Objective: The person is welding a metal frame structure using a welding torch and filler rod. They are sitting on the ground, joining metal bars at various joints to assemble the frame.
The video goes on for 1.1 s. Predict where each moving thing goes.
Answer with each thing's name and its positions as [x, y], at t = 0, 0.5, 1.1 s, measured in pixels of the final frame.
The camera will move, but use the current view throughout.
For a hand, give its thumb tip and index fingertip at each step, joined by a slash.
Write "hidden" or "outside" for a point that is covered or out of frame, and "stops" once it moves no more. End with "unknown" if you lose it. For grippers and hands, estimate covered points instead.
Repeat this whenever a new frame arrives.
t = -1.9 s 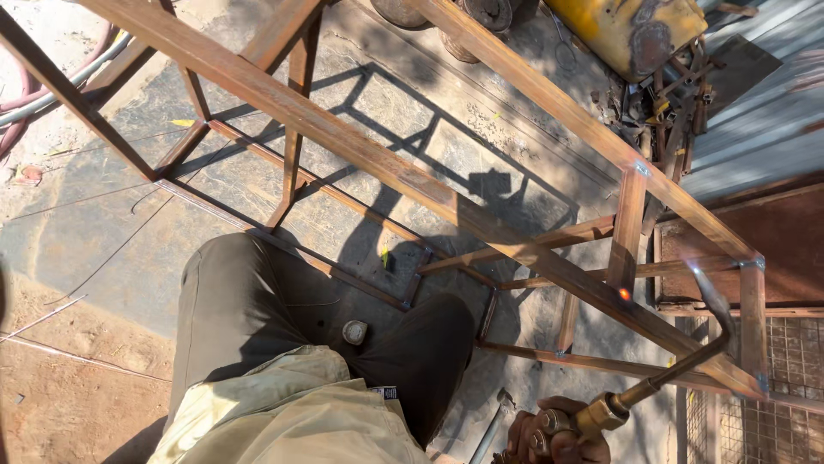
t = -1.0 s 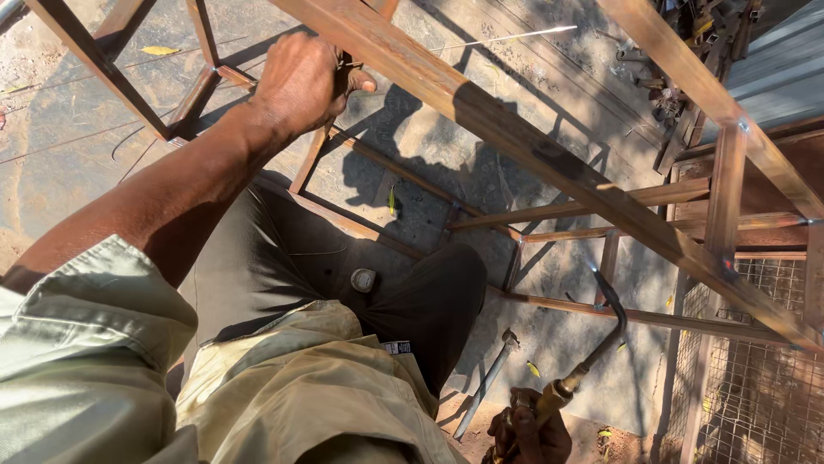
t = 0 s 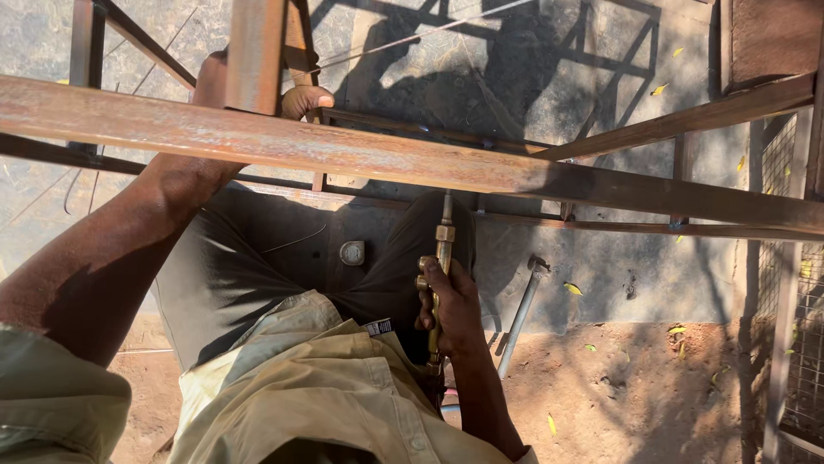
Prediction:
brass welding torch: [444, 251] [378, 220] [382, 175]
thin filler rod: [386, 46] [243, 105] [91, 167]
left hand: [329, 110]/[313, 77] [224, 162]/[224, 146] [188, 238]/[198, 225]
right hand: [432, 262]/[420, 264] [372, 186]/[369, 200] [362, 174]/[355, 182]

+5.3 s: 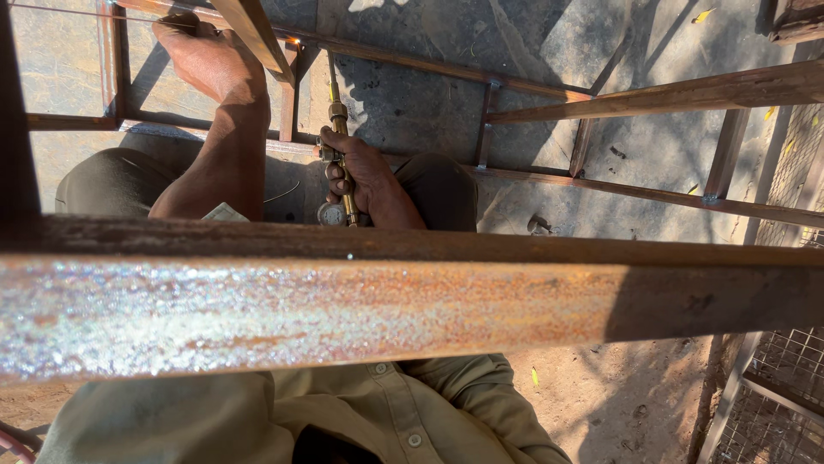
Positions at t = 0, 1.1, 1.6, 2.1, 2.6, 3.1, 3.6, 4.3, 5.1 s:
thin filler rod: [129, 18] [137, 25] [138, 27] [138, 30] [146, 29] stops
left hand: outside outside outside [197, 3]/outside [195, 9]/outside outside [191, 0]/outside outside outside

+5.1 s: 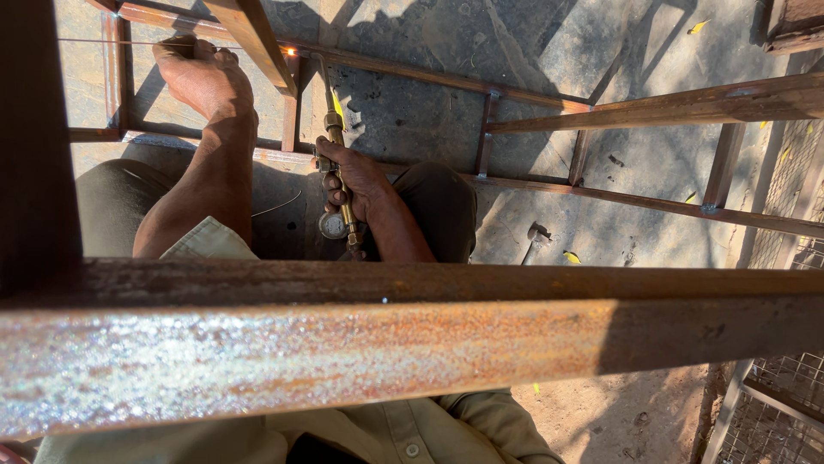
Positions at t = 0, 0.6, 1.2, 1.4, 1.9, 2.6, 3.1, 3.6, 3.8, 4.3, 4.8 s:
brass welding torch: [337, 144] [335, 144] [358, 207] [366, 227] [345, 240] [336, 244] [338, 242] stops
thin filler rod: [154, 44] [152, 43] [153, 102] [137, 166] [138, 189] stops
left hand: [183, 9]/outside [189, 10]/outside [206, 51]/[185, 37] [205, 123]/[183, 115] [203, 170]/[189, 167] [200, 169]/[187, 167] [196, 167]/[185, 168] [198, 167]/[189, 167] stops
right hand: [307, 126]/[311, 153] [304, 123]/[310, 154] [337, 149]/[334, 174] [357, 210]/[345, 230] [334, 231]/[322, 250] [321, 244]/[328, 264] [322, 245]/[330, 263] [324, 241]/[321, 256] stops

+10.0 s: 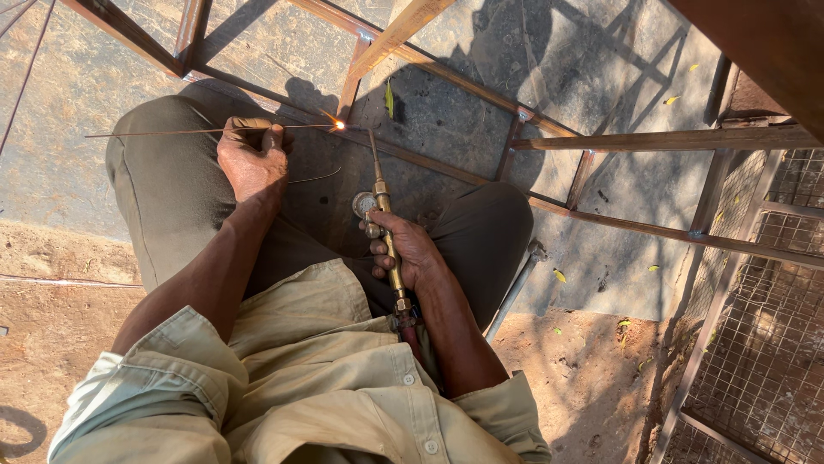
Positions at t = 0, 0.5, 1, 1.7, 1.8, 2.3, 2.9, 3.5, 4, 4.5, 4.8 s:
brass welding torch: [384, 211] [382, 211] [383, 211] [382, 211] [382, 210] [382, 210] [381, 208] [388, 184] [381, 181] stops
thin filler rod: [211, 130] [213, 129] [214, 131] [217, 133] [216, 133] [216, 133] [217, 133] [236, 108] [249, 107] stops
left hand: [277, 124]/[271, 123] [278, 124]/[273, 124] [279, 126]/[274, 126] [280, 126]/[275, 127] [280, 126]/[275, 128] [279, 126]/[274, 127] [278, 126]/[271, 125] [288, 86]/[277, 83] [297, 83]/[285, 81] stops
right hand: [372, 211]/[363, 228] [371, 211]/[363, 229] [372, 212]/[363, 229] [370, 210]/[362, 229] [371, 210]/[362, 228] [370, 210]/[362, 228] [369, 210]/[363, 228] [379, 154]/[352, 167] [366, 152]/[342, 170] stops

